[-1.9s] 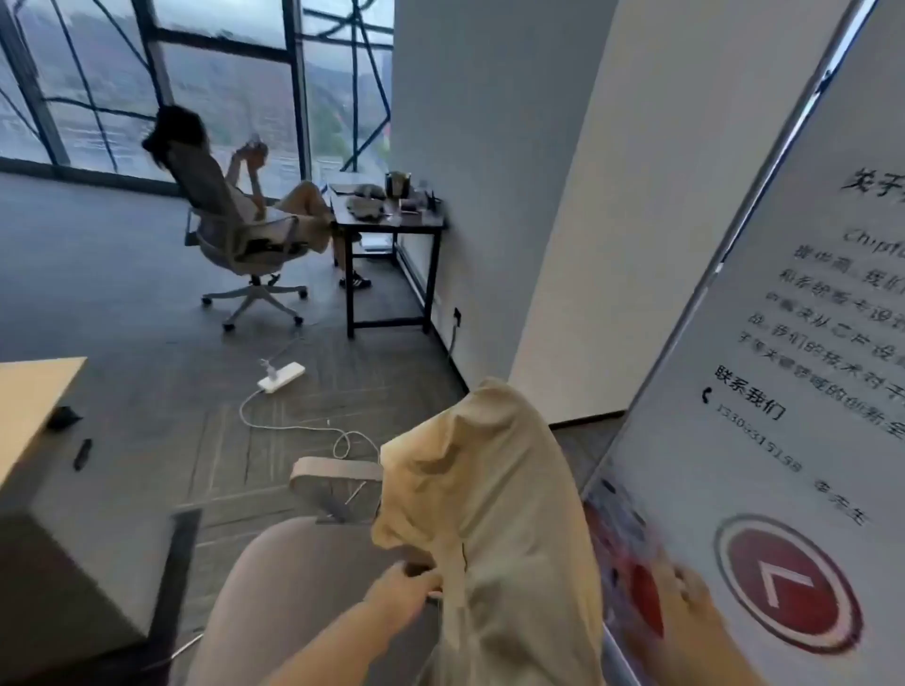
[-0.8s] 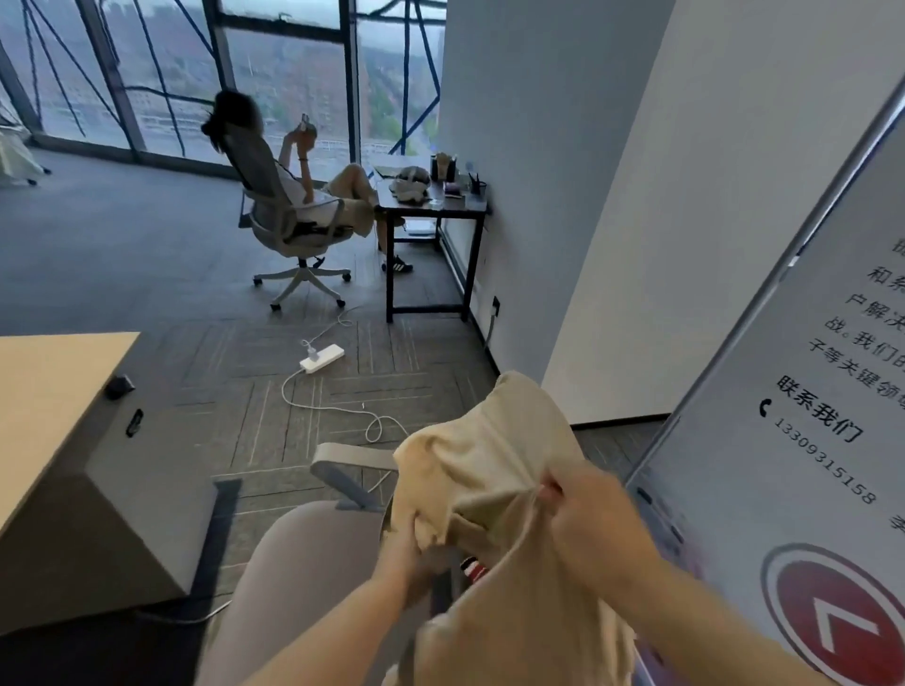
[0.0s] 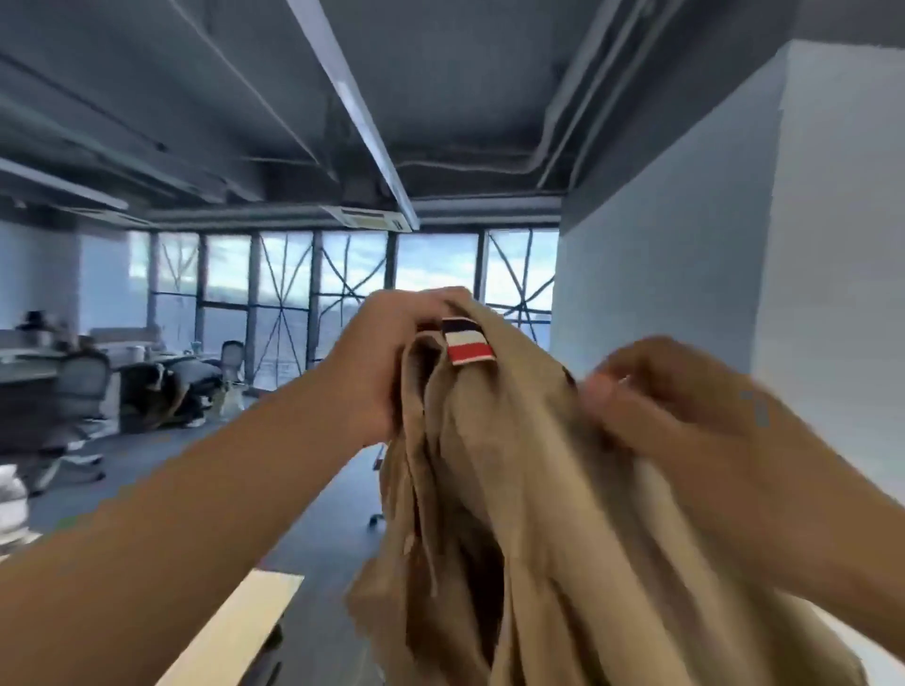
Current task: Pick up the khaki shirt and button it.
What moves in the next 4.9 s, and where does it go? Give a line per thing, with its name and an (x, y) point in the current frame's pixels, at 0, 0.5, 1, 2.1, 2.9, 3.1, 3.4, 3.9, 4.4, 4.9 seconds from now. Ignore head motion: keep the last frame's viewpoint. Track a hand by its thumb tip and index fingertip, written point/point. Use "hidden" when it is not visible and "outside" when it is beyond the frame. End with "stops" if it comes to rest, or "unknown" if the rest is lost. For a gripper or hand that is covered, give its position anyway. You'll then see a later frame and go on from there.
khaki button-up shirt: (530, 516) outside outside hidden hidden hidden outside outside outside outside
left hand: (469, 319)/(498, 325) outside outside unknown
right hand: (580, 371)/(577, 372) (218, 422)/(234, 463) outside outside unknown

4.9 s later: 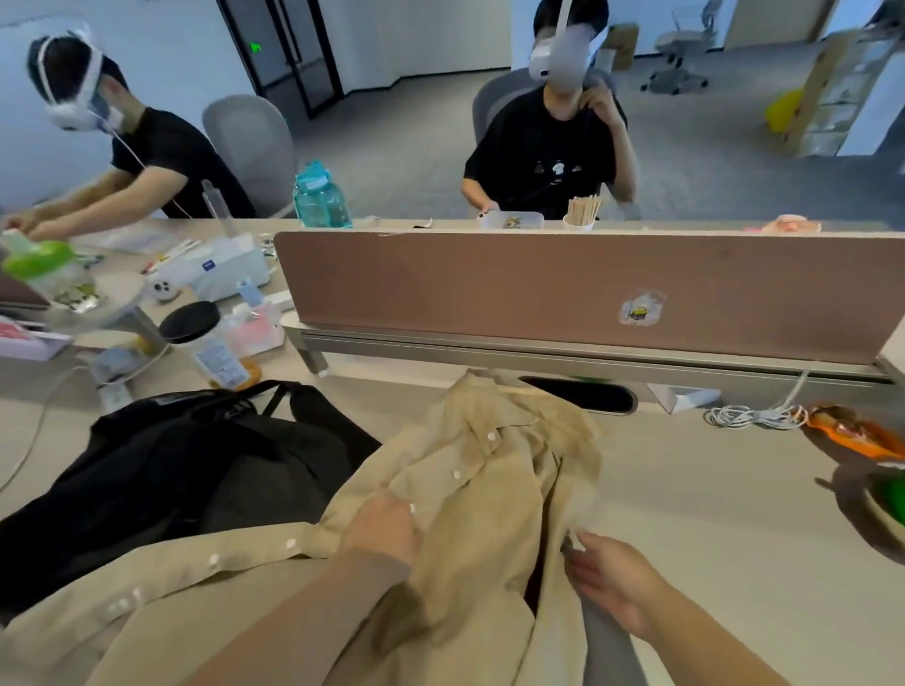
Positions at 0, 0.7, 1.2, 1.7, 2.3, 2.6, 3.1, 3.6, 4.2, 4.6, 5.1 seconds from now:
khaki button-up shirt: (445, 559) (451, 520) (450, 511) (457, 498) (463, 502) (462, 507) (457, 518) (445, 572) (442, 569) (439, 558) (418, 587)
left hand: (414, 520)/(406, 505) (441, 451)/(437, 463) (480, 455)/(481, 470) (468, 456)/(472, 473) (456, 452)/(465, 458) (470, 458)/(481, 466) (481, 468)/(491, 481) (476, 469)/(488, 484) (475, 476)/(463, 521) (468, 478)/(473, 503) (450, 483)/(451, 497)
right hand: (572, 533)/(564, 548) (592, 466)/(582, 480) (496, 475)/(486, 481) (496, 468)/(484, 482) (491, 473)/(485, 481) (497, 476)/(478, 476) (489, 478)/(480, 474) (478, 477)/(476, 480) (478, 483)/(472, 490) (477, 481)/(471, 484) (461, 531)/(488, 552)

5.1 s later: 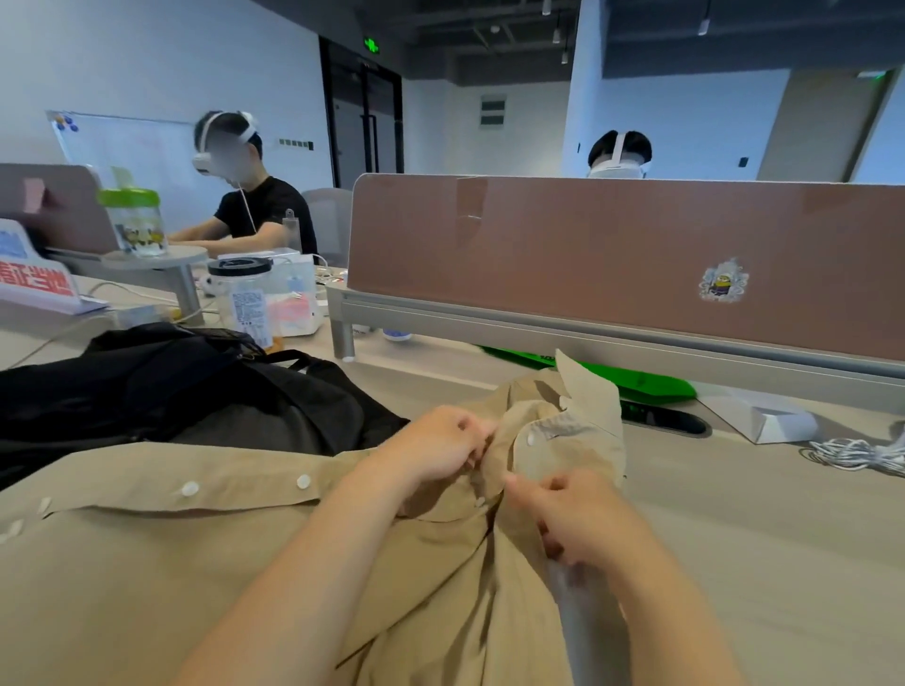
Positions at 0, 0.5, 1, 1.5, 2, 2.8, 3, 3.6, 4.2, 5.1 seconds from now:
khaki button-up shirt: (424, 559) (449, 580) (527, 505) (516, 451) (528, 456) (536, 453) (531, 459) (528, 463) (529, 468) (530, 469)
left hand: (492, 421)/(487, 453) (520, 449)/(517, 471) (561, 367)/(581, 400) (549, 345)/(574, 346) (578, 352)/(587, 351) (564, 328)/(589, 359) (569, 331)/(581, 355) (570, 323)/(585, 343) (580, 326)/(576, 368) (554, 339)/(544, 401)
right hand: (501, 475)/(535, 512) (566, 484)/(564, 488) (608, 393)/(616, 390) (566, 349)/(541, 354) (595, 332)/(547, 335) (576, 337)/(547, 355) (577, 330)/(547, 337) (595, 319)/(555, 335) (579, 340)/(557, 352) (555, 362)/(558, 377)

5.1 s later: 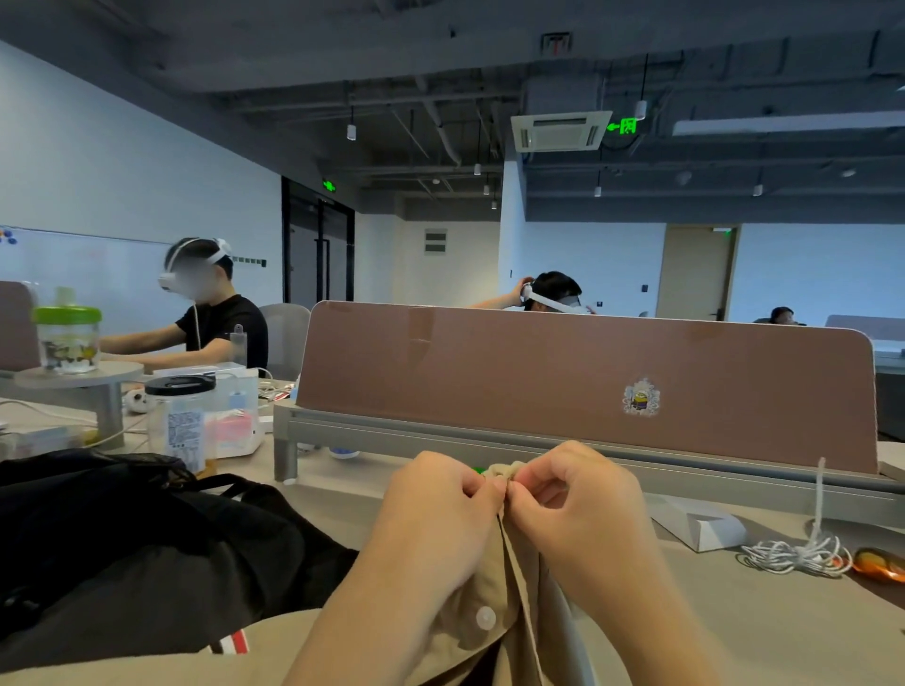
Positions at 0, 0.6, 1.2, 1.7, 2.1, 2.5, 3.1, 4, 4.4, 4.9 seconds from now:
khaki button-up shirt: (488, 601) (497, 610) (482, 644) outside (527, 664) (509, 654) (497, 654) (512, 658) (520, 660) (497, 664)
left hand: (502, 460)/(497, 523) (506, 456)/(506, 503) (501, 478)/(523, 505) (515, 570)/(484, 611) (602, 504)/(601, 524) (563, 523)/(556, 503) (542, 505)/(554, 507) (556, 488)/(571, 502) (572, 489)/(574, 500) (545, 493)/(549, 518)
right hand: (504, 483)/(509, 498) (523, 469)/(515, 476) (489, 485)/(531, 501) (541, 552)/(525, 565) (567, 498)/(540, 504) (560, 476)/(542, 448) (541, 468)/(565, 427) (572, 476)/(569, 440) (569, 457)/(564, 433) (532, 491)/(562, 430)

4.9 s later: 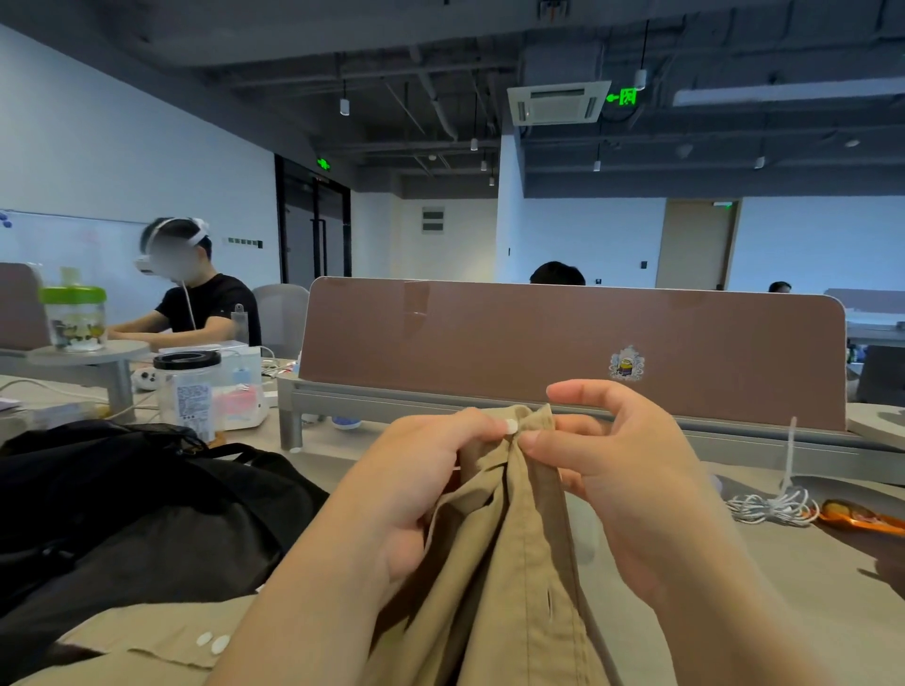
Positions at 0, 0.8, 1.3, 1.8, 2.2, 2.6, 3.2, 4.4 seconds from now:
khaki button-up shirt: (481, 573) (488, 570) (493, 570) (481, 569) (475, 577) (477, 568) (477, 566) (498, 579)
left hand: (524, 434)/(526, 454) (529, 440)/(540, 452) (535, 434)/(544, 458) (520, 432)/(539, 446) (520, 434)/(521, 475) (524, 438)/(543, 465) (509, 433)/(542, 465) (530, 453)/(546, 469)
right hand: (512, 434)/(540, 382) (538, 425)/(541, 403) (535, 416)/(548, 392) (527, 432)/(538, 382) (529, 428)/(526, 375) (524, 415)/(523, 384) (537, 462)/(531, 420) (557, 450)/(563, 474)

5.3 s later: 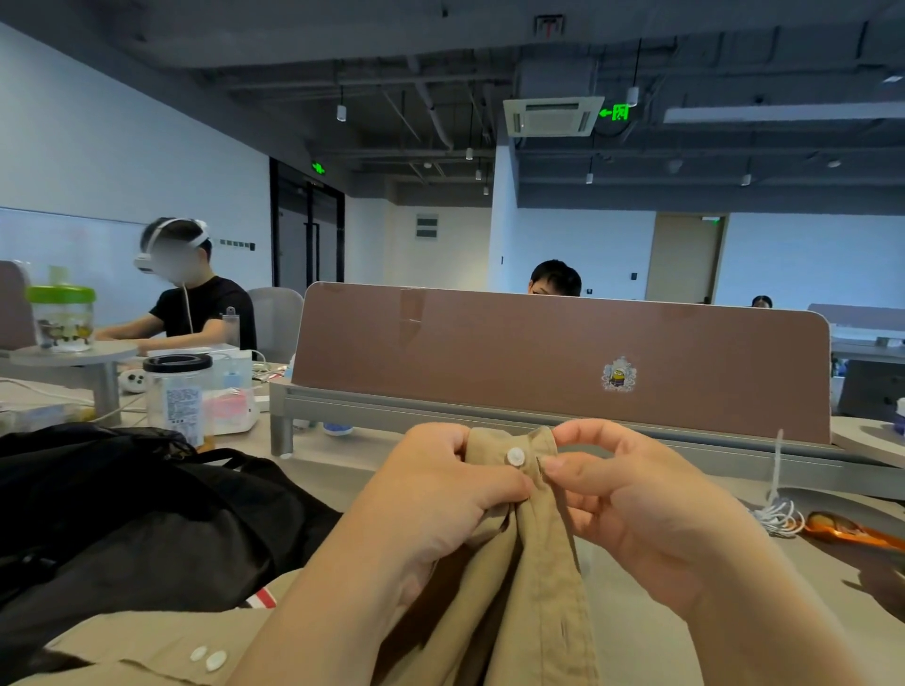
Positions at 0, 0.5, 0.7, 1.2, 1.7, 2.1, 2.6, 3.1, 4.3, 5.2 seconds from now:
khaki button-up shirt: (488, 587) (495, 584) (492, 582) (479, 580) (473, 583) (473, 581) (476, 578) (475, 576) (478, 585) (463, 586)
left hand: (539, 483)/(534, 478) (533, 484)/(528, 484) (540, 465)/(536, 478) (514, 432)/(528, 466) (501, 428)/(491, 473) (500, 430)/(512, 476) (515, 431)/(523, 482) (518, 443)/(525, 480) (532, 420)/(525, 491) (484, 411)/(508, 459)
right hand: (532, 471)/(531, 442) (531, 473)/(486, 462) (524, 457)/(521, 438) (521, 448)/(528, 423) (519, 452)/(533, 424) (516, 451)/(529, 426) (518, 454)/(531, 430) (518, 457)/(531, 433) (523, 457)/(548, 438) (448, 499)/(515, 556)

